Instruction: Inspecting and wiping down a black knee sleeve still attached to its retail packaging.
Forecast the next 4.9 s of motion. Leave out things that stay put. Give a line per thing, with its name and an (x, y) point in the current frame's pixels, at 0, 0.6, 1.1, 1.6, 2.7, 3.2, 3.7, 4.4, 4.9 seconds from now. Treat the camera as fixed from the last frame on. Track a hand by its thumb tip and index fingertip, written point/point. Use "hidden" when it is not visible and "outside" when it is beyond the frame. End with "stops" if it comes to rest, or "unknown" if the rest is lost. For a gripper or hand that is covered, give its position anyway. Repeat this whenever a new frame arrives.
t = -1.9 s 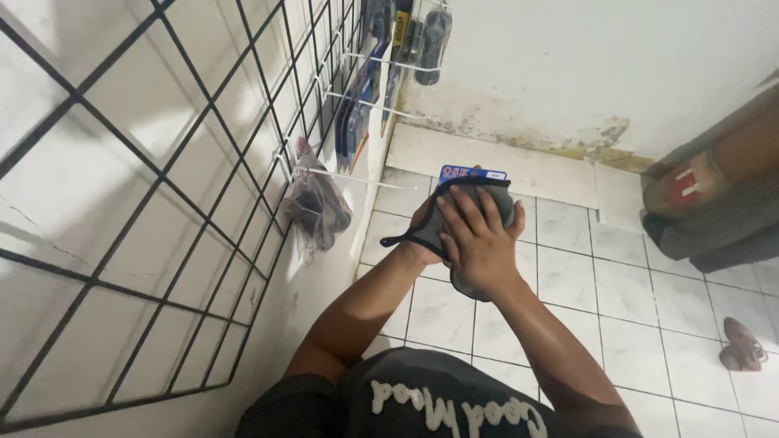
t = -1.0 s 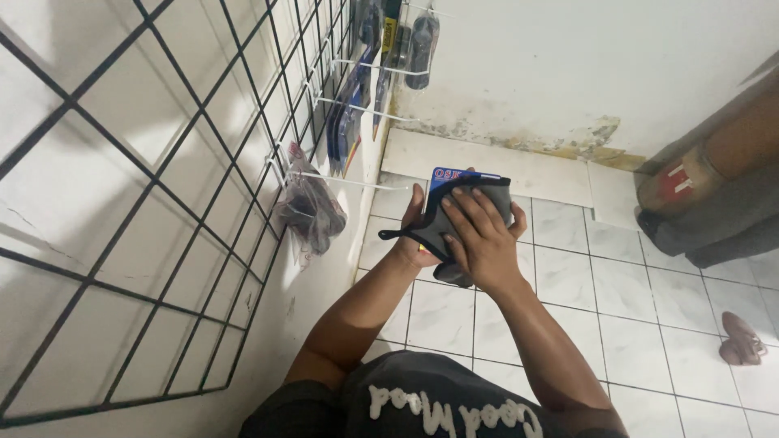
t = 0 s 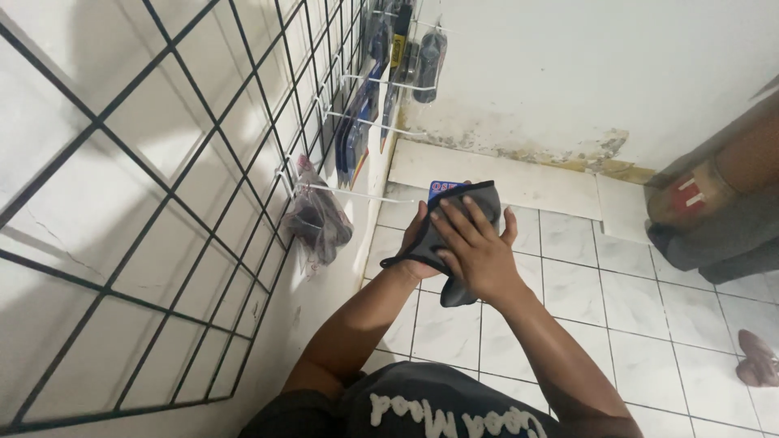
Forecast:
blue carded brake pad package: (450, 213) (451, 208) (456, 204) (461, 202) (466, 203) (460, 199) (461, 197) (464, 199) (456, 199)
dark gray and yellow cloth: (450, 236) (448, 232) (448, 242) (461, 243) (462, 251) (456, 240) (456, 246) (459, 247) (445, 248)
left hand: (417, 200)/(466, 189) (420, 197)/(463, 197) (421, 185)/(477, 176) (429, 189)/(473, 178) (433, 191)/(480, 173) (425, 179)/(484, 179) (426, 181)/(481, 164) (431, 186)/(482, 172) (417, 180)/(478, 169)
right hand: (439, 250)/(434, 215) (451, 245)/(463, 208) (447, 257)/(458, 222) (449, 237)/(466, 200) (445, 251)/(473, 208) (450, 250)/(463, 215) (443, 261)/(467, 222) (449, 247)/(470, 209) (449, 251)/(459, 215)

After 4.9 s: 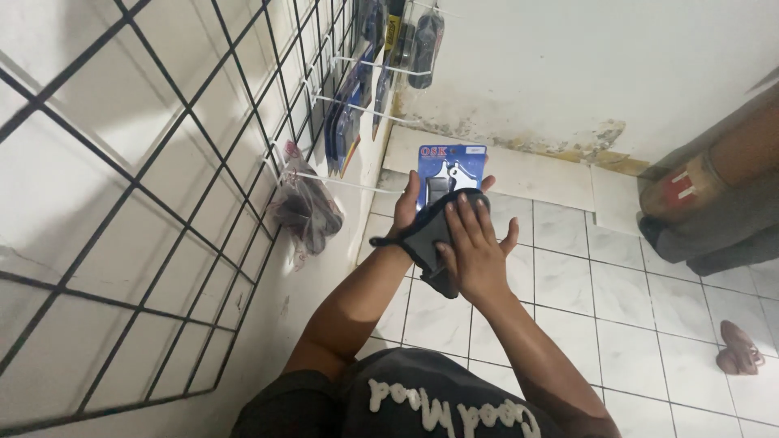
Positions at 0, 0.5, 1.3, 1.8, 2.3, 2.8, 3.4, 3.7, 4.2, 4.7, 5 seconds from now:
blue carded brake pad package: (450, 189) (458, 183) (465, 187) (447, 182) (463, 182) (469, 186) (470, 188) (462, 189) stops
dark gray and yellow cloth: (438, 238) (449, 242) (449, 235) (432, 239) (454, 240) (453, 242) (459, 245) (451, 254) (456, 255) (475, 243) (466, 249)
left hand: (411, 168)/(473, 158) (434, 168)/(468, 161) (414, 176)/(466, 166) (414, 168)/(460, 151) (430, 174)/(470, 156) (433, 190)/(469, 161) (457, 204)/(459, 184) (451, 200)/(450, 178) (444, 197)/(430, 160) stops
right hand: (442, 242)/(453, 205) (428, 240)/(426, 206) (430, 225)/(433, 183) (442, 234)/(459, 197) (451, 224)/(472, 185) (470, 216)/(508, 175) (485, 214)/(489, 194) (487, 213)/(482, 196) (477, 222)/(472, 201) (486, 216)/(483, 193) (483, 219)/(482, 196)

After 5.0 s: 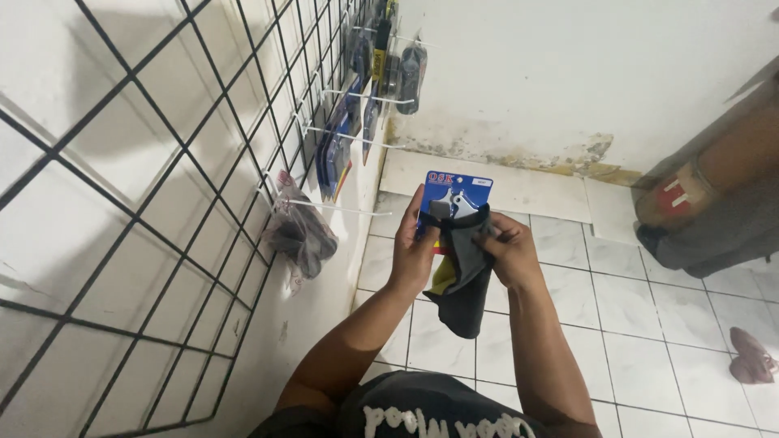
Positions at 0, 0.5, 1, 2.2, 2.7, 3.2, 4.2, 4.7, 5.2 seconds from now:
dark gray and yellow cloth: (463, 268) (463, 259) (488, 258) (457, 258) (439, 245) (443, 253) (447, 253) (444, 247) (450, 253)
left hand: (440, 223)/(423, 187) (443, 221)/(426, 186) (451, 232)/(438, 199) (442, 230)/(421, 186) (430, 222)/(408, 178) (431, 235)/(415, 193) (434, 237)/(418, 192) (432, 239)/(414, 193) (437, 239)/(424, 194)
right hand: (477, 237)/(474, 215) (481, 228)/(479, 214) (488, 201)/(485, 199) (478, 216)/(475, 208) (452, 221)/(458, 194) (450, 207)/(463, 183) (453, 223)/(470, 189) (449, 226)/(465, 193) (471, 211)/(470, 201)

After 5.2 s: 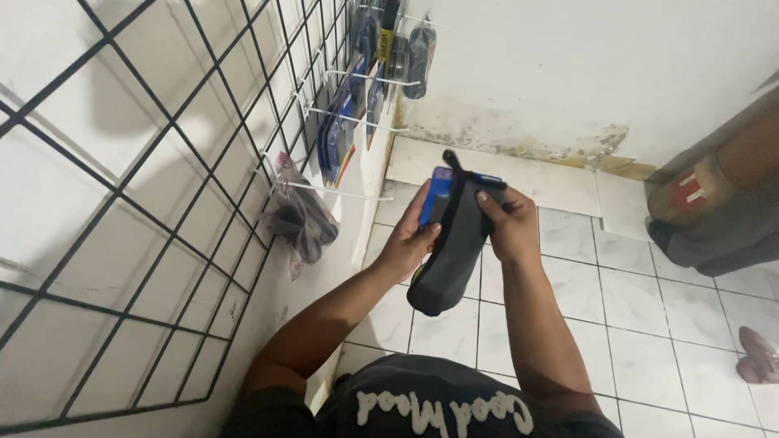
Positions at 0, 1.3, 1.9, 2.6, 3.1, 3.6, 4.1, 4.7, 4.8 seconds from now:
blue carded brake pad package: (448, 204) (445, 196) (450, 202) (468, 199) (468, 200) (471, 202) (470, 199) (477, 195) (478, 196)
dark gray and yellow cloth: (453, 243) (449, 241) (453, 245) (458, 253) (449, 251) (456, 257) stops
left hand: (440, 229)/(428, 181) (433, 220)/(415, 171) (437, 224)/(419, 176) (445, 246)/(445, 192) (439, 255)/(454, 198) (441, 265)/(454, 195) (438, 266)/(457, 198) (448, 236)/(446, 192) (451, 238)/(448, 194)
right hand: (477, 200)/(476, 190) (475, 210)/(469, 202) (477, 214)/(475, 199) (452, 231)/(509, 181) (448, 235)/(510, 182) (447, 238)/(511, 181) (444, 241)/(512, 180) (478, 227)/(520, 179) (475, 227)/(525, 179)

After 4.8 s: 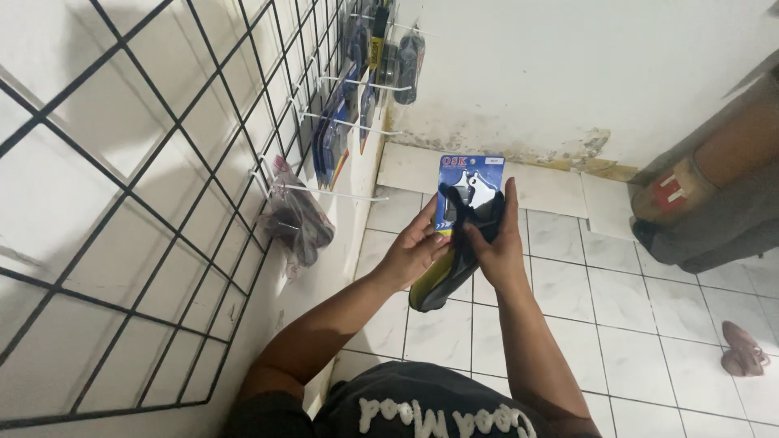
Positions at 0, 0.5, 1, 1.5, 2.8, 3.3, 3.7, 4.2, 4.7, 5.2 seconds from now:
blue carded brake pad package: (469, 197) (473, 202) (456, 197) (460, 203) (446, 207) (453, 212) (452, 210) (453, 210) (452, 212) (452, 220)
left hand: (443, 238)/(439, 196) (446, 243)/(444, 201) (433, 230)/(421, 188) (433, 232)/(425, 191) (431, 226)/(400, 178) (436, 231)/(413, 184) (433, 230)/(414, 188) (434, 231)/(415, 188) (433, 230)/(412, 186) (438, 234)/(417, 182)
right hand: (467, 227)/(513, 179) (459, 232)/(514, 179) (477, 228)/(477, 205) (484, 222)/(486, 203) (471, 222)/(472, 206) (460, 221)/(469, 201) (456, 218)/(470, 191) (454, 223)/(470, 189) (460, 219)/(469, 193) (477, 209)/(486, 182)

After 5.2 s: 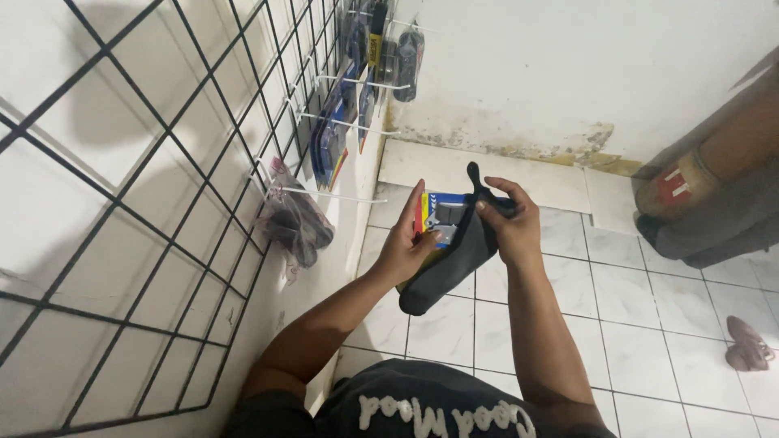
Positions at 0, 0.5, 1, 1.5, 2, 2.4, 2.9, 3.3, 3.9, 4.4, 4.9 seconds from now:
dark gray and yellow cloth: (455, 253) (464, 246) (456, 255) (462, 256) (437, 263) (467, 259) (467, 261) (456, 253) (448, 261) stops
left hand: (438, 234)/(417, 181) (438, 234)/(411, 182) (435, 231)/(431, 204) (432, 228)/(430, 205) (426, 222)/(418, 199) (438, 233)/(435, 208) (439, 235)/(435, 206) (440, 234)/(425, 198) (437, 232)/(427, 200) (440, 237)/(429, 205) (429, 227)/(413, 197)
right hand: (478, 208)/(487, 180) (479, 210)/(486, 177) (496, 199)/(485, 203) (478, 228)/(476, 214) (462, 231)/(464, 212) (487, 226)/(488, 206) (480, 215)/(480, 199) (480, 213)/(480, 202) (468, 226)/(471, 211) (470, 228)/(470, 215) (475, 230)/(495, 185)

